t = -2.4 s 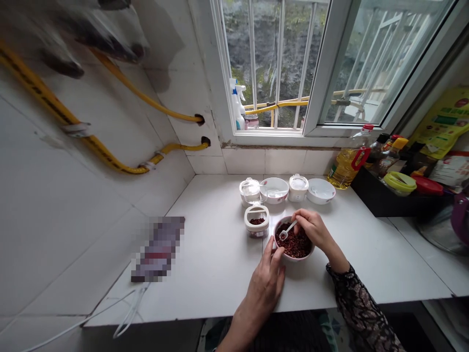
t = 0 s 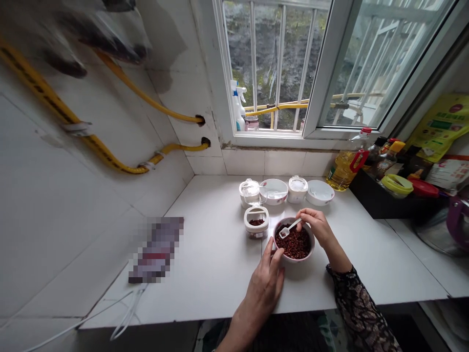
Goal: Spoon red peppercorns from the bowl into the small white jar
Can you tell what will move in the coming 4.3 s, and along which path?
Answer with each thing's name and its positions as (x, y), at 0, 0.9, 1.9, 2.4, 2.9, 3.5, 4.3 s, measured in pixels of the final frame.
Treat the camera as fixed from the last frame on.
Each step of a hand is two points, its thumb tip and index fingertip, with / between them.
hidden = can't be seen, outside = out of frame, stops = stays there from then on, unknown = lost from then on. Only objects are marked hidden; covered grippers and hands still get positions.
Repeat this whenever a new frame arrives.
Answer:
small white plastic spoon: (290, 227) (291, 222) (290, 227) (276, 208) (290, 216) (290, 227) (289, 224)
right hand: (299, 214)/(295, 218) (300, 212)/(298, 217) (300, 215)/(297, 219) (288, 206)/(282, 208) (300, 208)/(295, 212) (298, 216)/(294, 219) (299, 213)/(296, 215)

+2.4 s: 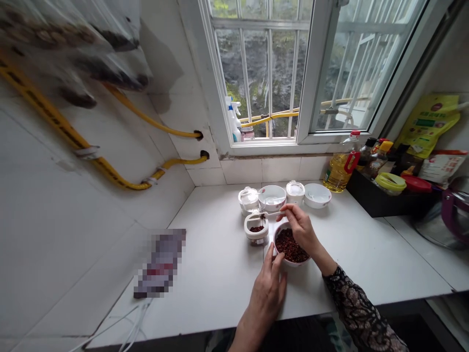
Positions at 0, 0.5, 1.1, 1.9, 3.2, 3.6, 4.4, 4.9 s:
small white plastic spoon: (273, 213) (288, 220) (289, 231) (288, 228) (287, 236) (288, 235) (273, 214) (290, 223)
right hand: (285, 210)/(280, 213) (297, 212)/(292, 216) (296, 219)/(292, 222) (297, 216)/(294, 218) (290, 223)/(288, 231) (293, 224)/(289, 229) (285, 211)/(280, 214) (296, 215)/(293, 220)

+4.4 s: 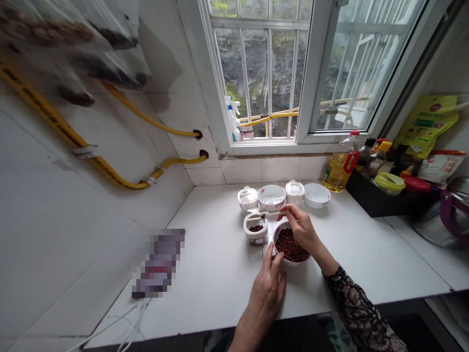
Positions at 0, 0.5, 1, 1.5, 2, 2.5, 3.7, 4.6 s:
small white plastic spoon: (273, 214) (289, 223) (288, 234) (288, 232) (268, 222) (290, 225) (288, 234) (288, 229)
right hand: (284, 211)/(279, 213) (295, 215)/(293, 220) (292, 223)/(290, 229) (293, 220)/(292, 224) (275, 219)/(270, 220) (298, 213)/(292, 217) (293, 221)/(290, 227) (295, 218)/(292, 220)

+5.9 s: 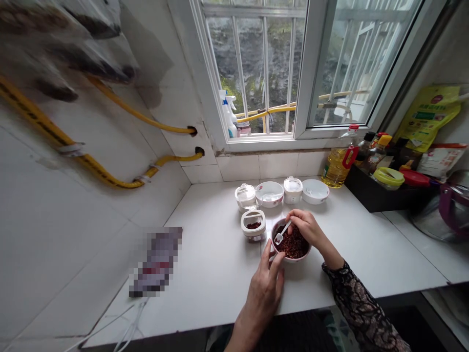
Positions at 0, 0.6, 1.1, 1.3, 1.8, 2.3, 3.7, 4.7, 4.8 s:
small white plastic spoon: (284, 231) (284, 225) (264, 218) (285, 222) (284, 230) (286, 229) (284, 232) (281, 218) (276, 214)
right hand: (290, 218)/(287, 222) (291, 211)/(288, 215) (279, 215)/(270, 219) (292, 211)/(288, 216) (291, 216)/(288, 221) (292, 216)/(289, 219) (289, 220)/(286, 227) (292, 209)/(288, 211) (288, 205)/(284, 208)

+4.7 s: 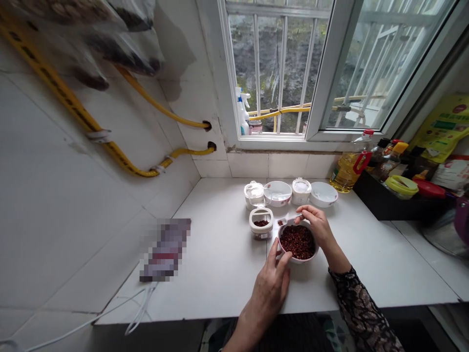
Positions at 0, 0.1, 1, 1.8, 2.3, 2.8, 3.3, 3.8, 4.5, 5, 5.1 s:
small white plastic spoon: (289, 218) (285, 214) (291, 234) (294, 228) (294, 228) (291, 219) (290, 217) (292, 235) (295, 229) (274, 215) (272, 219)
right hand: (301, 210)/(297, 212) (298, 206)/(293, 208) (295, 222)/(293, 230) (301, 218)/(297, 222) (302, 218)/(298, 223) (303, 210)/(298, 212) (302, 211)/(296, 214) (298, 223)/(295, 230) (303, 219)/(298, 224) (286, 215)/(279, 216) (284, 219)/(277, 222)

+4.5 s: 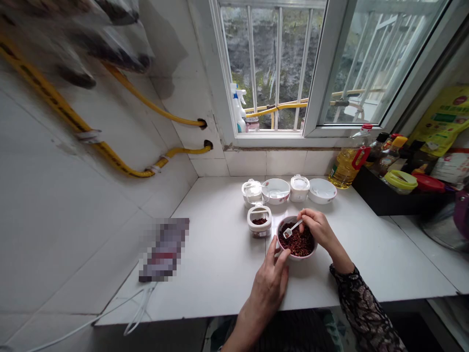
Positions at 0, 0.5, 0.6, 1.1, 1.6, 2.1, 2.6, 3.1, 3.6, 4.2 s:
small white plastic spoon: (293, 227) (272, 213) (270, 217) (289, 230) (291, 227) (290, 229) (291, 226) (285, 210) (291, 214) (294, 227)
right hand: (301, 216)/(297, 221) (283, 212)/(277, 214) (282, 217)/(274, 220) (294, 220)/(290, 226) (298, 217)/(294, 223) (298, 218)/(294, 222) (300, 215)/(296, 217) (299, 204)/(293, 206) (301, 207)/(295, 212) (300, 216)/(297, 221)

